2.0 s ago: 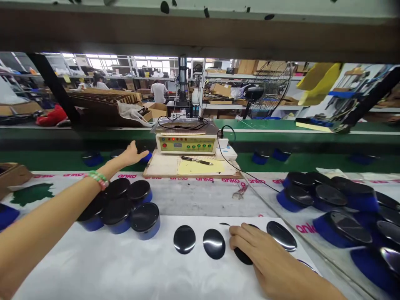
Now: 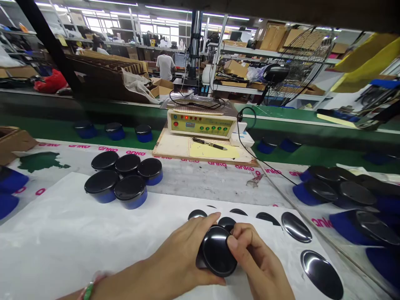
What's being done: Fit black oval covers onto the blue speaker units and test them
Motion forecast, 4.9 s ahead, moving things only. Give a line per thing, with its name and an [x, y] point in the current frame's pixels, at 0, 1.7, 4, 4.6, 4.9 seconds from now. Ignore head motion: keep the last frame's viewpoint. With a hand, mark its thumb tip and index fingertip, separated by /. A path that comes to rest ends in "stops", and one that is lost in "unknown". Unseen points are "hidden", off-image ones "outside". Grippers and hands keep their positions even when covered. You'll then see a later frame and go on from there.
blue speaker unit: [216, 251] [146, 127] [117, 127] stops
blue speaker unit: [131, 192] [131, 192] [202, 270] [203, 269] [205, 266]
black oval cover: [219, 250] [146, 124] [116, 122] stops
black oval cover: [227, 223] [227, 223] [207, 268] [206, 267] [206, 265]
left hand: [221, 290]/[220, 215] [155, 128]/[153, 120] [217, 293]/[198, 224] [215, 287]/[194, 224] [209, 285]/[217, 245]

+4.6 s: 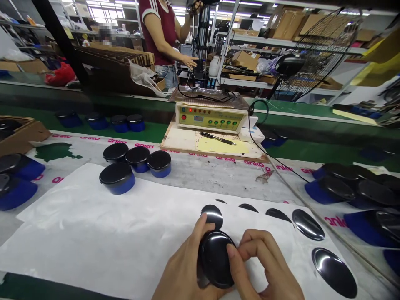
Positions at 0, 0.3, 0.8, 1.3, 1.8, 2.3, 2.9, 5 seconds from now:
blue speaker unit: [216, 259] [218, 257] [155, 117] [139, 119] [139, 119] [139, 119] [139, 119] hidden
blue speaker unit: [159, 163] [159, 163] [159, 163] [162, 163] [186, 213] [208, 241] [211, 242] hidden
black oval cover: [219, 258] [219, 256] [155, 113] [139, 114] [139, 114] [139, 114] [139, 114] hidden
black oval cover: [212, 217] [212, 217] [212, 217] [212, 217] [240, 236] [233, 249] [210, 239] hidden
left hand: [225, 278]/[203, 217] [218, 275]/[227, 238] [164, 118]/[161, 111] [173, 170]/[170, 151] [191, 222]/[187, 193] [220, 282]/[206, 204] [219, 278]/[209, 205] unknown

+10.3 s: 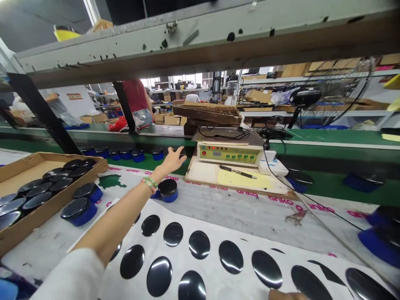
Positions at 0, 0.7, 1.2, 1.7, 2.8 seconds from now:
blue speaker unit: [181, 154] [167, 162] stops
blue speaker unit: [168, 190] hidden hidden [225, 292] [230, 292]
black oval cover: hidden hidden hidden [248, 291] [231, 285]
left hand: [188, 159]/[186, 151] [211, 272]/[212, 225] unknown

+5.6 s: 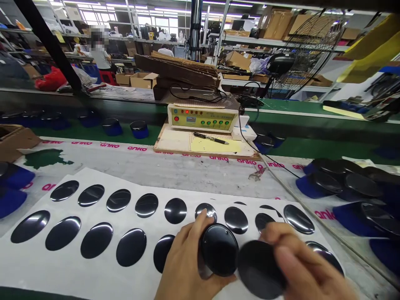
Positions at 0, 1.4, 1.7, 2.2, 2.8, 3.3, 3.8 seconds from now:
blue speaker unit: [218, 250] [218, 245] [183, 183] [152, 128] hidden hidden hidden
black oval cover: [261, 268] [220, 245] [182, 179] [151, 126] hidden hidden hidden
blue speaker unit: hidden hidden hidden [266, 140] [372, 133] outside outside
left hand: [219, 267]/[204, 211] [216, 258]/[225, 222] unknown
right hand: [266, 243]/[264, 257] [233, 234]/[235, 232] [289, 203]/[286, 193] [266, 138]/[266, 134] [360, 140]/[375, 120] outside outside

